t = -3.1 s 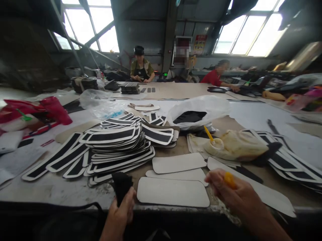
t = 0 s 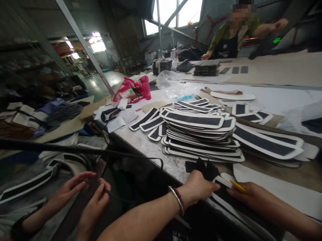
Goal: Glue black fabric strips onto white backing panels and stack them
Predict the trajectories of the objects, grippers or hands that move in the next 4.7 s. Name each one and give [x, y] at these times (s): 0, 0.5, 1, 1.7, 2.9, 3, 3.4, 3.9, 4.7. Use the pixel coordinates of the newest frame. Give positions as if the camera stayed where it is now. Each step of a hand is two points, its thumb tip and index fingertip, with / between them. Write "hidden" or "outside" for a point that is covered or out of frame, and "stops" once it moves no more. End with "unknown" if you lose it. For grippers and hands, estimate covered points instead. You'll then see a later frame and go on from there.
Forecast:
yellow-handled glue brush: [240, 188] hidden hidden hidden outside outside outside outside outside
bundle of black fabric strips: [203, 169] [201, 170] [201, 170] [202, 170] [218, 170] [218, 170] [220, 171] [220, 171] [212, 166]
white backing panel: [244, 212] [233, 202] [238, 202] [276, 227] [255, 214] [255, 215] [253, 214] [252, 213] [281, 226]
black fabric strip: [241, 208] [231, 199] [237, 198] [272, 221] [250, 211] [251, 211] [247, 210] [247, 210] [279, 224]
left hand: [219, 186]/[213, 187] [219, 187]/[211, 192] [215, 184]/[211, 191] [221, 184]/[216, 193] [234, 185]/[217, 194] [234, 185]/[217, 194] [232, 185]/[214, 190] [230, 185]/[215, 189] [228, 182]/[205, 186]

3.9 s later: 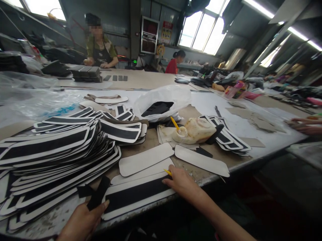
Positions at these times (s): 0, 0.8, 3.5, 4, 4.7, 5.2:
yellow-handled glue brush: [169, 173] [187, 184] [154, 158] [159, 173] [121, 205] [151, 223]
bundle of black fabric strips: [97, 193] [76, 203] [98, 191] [48, 222] outside outside
white backing panel: [138, 195] [145, 192] [14, 176] stops
black fabric strip: [138, 194] [145, 191] [14, 176] stops
white backing panel: [146, 159] [146, 159] [141, 167] [144, 182] [121, 201] [121, 201]
black fabric strip: hidden hidden hidden hidden [98, 226] [138, 219]
left hand: [110, 197]/[93, 222] [95, 206]/[73, 239] [108, 192]/[104, 203] [62, 234]/[67, 234] outside outside
right hand: [166, 180]/[170, 176] [173, 180]/[181, 188] [160, 164]/[153, 157] [159, 182]/[153, 171] [104, 210]/[115, 221] [136, 203]/[141, 212]

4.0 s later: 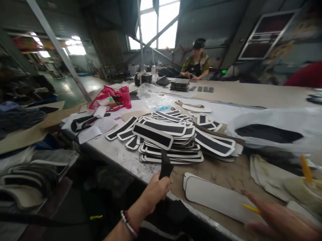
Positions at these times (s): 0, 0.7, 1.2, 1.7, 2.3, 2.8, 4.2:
yellow-handled glue brush: [251, 209] [220, 199] outside outside [226, 235] [203, 189] [247, 192]
bundle of black fabric strips: [165, 167] [180, 189] [197, 219] [188, 209] [177, 197] [169, 181] [172, 176]
white backing panel: [221, 200] [217, 196] [217, 196] [217, 196] [217, 196] [217, 196] [211, 194]
black fabric strip: hidden [197, 196] [230, 226] outside [234, 215] [196, 197] [204, 195]
left hand: [170, 180]/[172, 182] [193, 204]/[193, 222] outside unknown
right hand: [249, 218]/[240, 200] [204, 190]/[210, 205] [235, 211]/[233, 224] [321, 225]/[307, 227] [210, 233]/outside [198, 190]/[202, 197] [238, 196]/[242, 197]

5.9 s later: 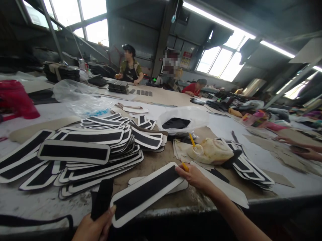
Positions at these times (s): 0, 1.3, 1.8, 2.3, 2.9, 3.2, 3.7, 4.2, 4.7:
yellow-handled glue brush: [186, 168] [186, 179] [187, 175] [185, 173] [169, 197] [180, 196] [170, 195] stops
bundle of black fabric strips: hidden [68, 207] [94, 195] [88, 200] [106, 196] [105, 196] [114, 195] [112, 198] [109, 198]
white backing panel: [147, 193] [138, 198] [146, 192] [142, 201] [164, 228] [161, 225] [175, 230] [170, 227] [168, 228]
black fabric strip: [147, 192] [138, 196] [145, 191] [142, 200] [164, 227] [162, 224] [174, 229] [169, 225] [168, 224]
right hand: [176, 166]/[179, 173] [172, 174]/[178, 187] [174, 170]/[182, 182] [183, 171]/[180, 170] [158, 215]/[169, 210] [173, 214]/[178, 211] [165, 215]/[173, 209] [168, 214]/[176, 209] [166, 213]/[174, 208]

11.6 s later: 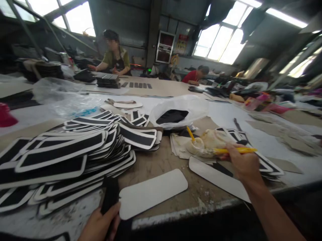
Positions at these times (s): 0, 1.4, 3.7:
yellow-handled glue brush: [229, 151] [195, 180] [123, 233]
bundle of black fabric strips: [110, 196] [110, 199] outside
white backing panel: [153, 193] [151, 196] [150, 221]
right hand: [224, 144]/[225, 147] [191, 173]/[192, 178] outside

